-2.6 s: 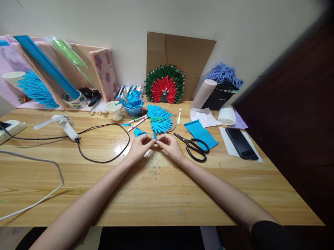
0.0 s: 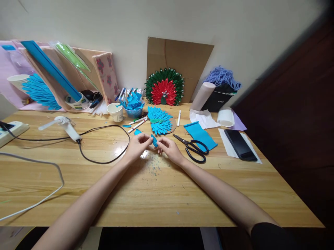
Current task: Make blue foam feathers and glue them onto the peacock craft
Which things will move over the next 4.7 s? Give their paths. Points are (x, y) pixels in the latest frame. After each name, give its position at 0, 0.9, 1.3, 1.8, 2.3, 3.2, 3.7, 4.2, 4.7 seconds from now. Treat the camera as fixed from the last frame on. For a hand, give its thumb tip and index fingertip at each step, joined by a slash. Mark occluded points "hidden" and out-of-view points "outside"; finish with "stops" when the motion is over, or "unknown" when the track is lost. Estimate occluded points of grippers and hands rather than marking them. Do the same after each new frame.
small blue foam feather piece: (154, 141) (96, 147) (56, 153) (61, 153) (63, 153) (65, 153) (61, 154) (65, 154) (64, 154)
white hot glue gun: (70, 130) (70, 130) (69, 132) (86, 140) (92, 149) stops
left hand: (155, 139)/(153, 141) (93, 146)/(95, 148) (53, 150)/(57, 152) (57, 152)/(60, 154) (58, 153)/(61, 153) (59, 152)/(63, 153) (56, 152)/(58, 154) (60, 152)/(62, 153) (60, 152)/(62, 154)
right hand: (157, 143)/(157, 146) (116, 146)/(119, 148) (67, 137)/(72, 132) (83, 152)/(86, 155) (90, 161)/(96, 166) (91, 161)/(97, 166) (91, 161)/(94, 166) (90, 161)/(97, 166) (91, 160)/(97, 165)

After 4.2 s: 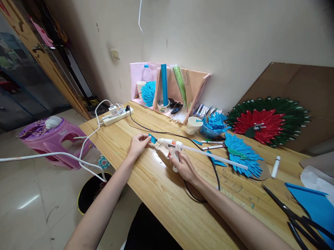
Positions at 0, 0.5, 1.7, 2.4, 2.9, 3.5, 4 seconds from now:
small blue foam feather piece: (153, 139) (153, 139) (197, 151) (227, 166) (229, 166) stops
white hot glue gun: (173, 146) (173, 146) (161, 126) stops
left hand: (153, 137)/(150, 138) (153, 137)/(150, 138) (197, 148)/(193, 151) (225, 161)/(219, 163) (229, 163)/(222, 164) (233, 164)/(222, 163) (232, 163)/(223, 165)
right hand: (170, 155)/(171, 163) (170, 155)/(171, 161) (212, 155)/(207, 152) (229, 173)/(232, 167) (232, 173)/(232, 168) (234, 173)/(233, 169) (235, 173)/(235, 168)

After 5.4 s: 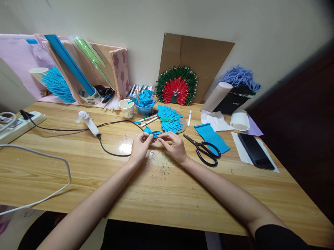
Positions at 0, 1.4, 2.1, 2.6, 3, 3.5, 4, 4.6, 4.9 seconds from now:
small blue foam feather piece: (156, 136) (154, 136) (154, 138) (154, 138) (154, 138) (153, 138) (158, 132) (142, 121) (140, 122)
left hand: (155, 134)/(153, 138) (152, 133)/(150, 136) (150, 137)/(151, 135) (150, 137)/(151, 136) (150, 137)/(151, 137) (147, 138)/(148, 137) (142, 133)/(142, 132) (144, 137)/(146, 138) (143, 137)/(146, 137)
right hand: (160, 139)/(159, 139) (160, 140)/(158, 140) (160, 139)/(158, 139) (160, 140)/(158, 140) (160, 140)/(157, 140) (159, 140)/(158, 141) (162, 136)/(163, 137) (147, 122)/(147, 123) (142, 123)/(143, 125)

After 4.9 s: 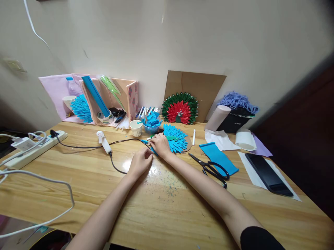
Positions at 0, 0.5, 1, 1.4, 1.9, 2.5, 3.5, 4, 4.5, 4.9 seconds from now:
small blue foam triangle: hidden hidden hidden hidden (155, 148) (161, 152) (166, 160) (167, 162) (166, 158) (168, 161)
left hand: (151, 155)/(154, 155) (150, 153)/(152, 154) (150, 153)/(152, 154) (150, 153)/(152, 154) (148, 152)/(148, 153) (148, 153)/(150, 153) (165, 160)/(166, 166) (168, 163)/(166, 165) (170, 163)/(168, 165) (167, 154)/(170, 165)
right hand: (150, 142)/(150, 143) (151, 142)/(152, 143) (150, 144)/(150, 144) (153, 141)/(153, 141) (146, 147)/(144, 148) (158, 141)/(155, 141) (168, 161)/(168, 162) (170, 161)/(170, 160) (169, 163)/(170, 159) (172, 164)/(171, 165)

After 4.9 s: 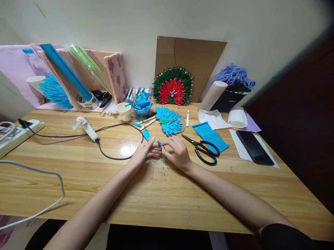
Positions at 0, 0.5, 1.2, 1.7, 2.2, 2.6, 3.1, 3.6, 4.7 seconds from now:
left hand: (157, 138)/(161, 148) (160, 147)/(158, 150) (160, 148)/(159, 149) (159, 149)/(157, 153) unknown

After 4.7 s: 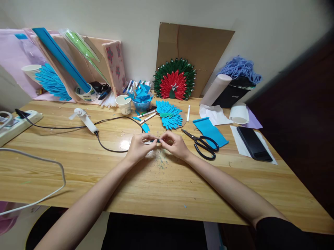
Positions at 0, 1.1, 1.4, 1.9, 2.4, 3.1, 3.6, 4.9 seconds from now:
left hand: (157, 141)/(159, 140) (157, 137)/(153, 133) (158, 138)/(154, 134) (159, 142)/(154, 136) (157, 140)/(152, 134) (158, 141)/(160, 140) (159, 140)/(160, 142) (157, 137)/(159, 139)

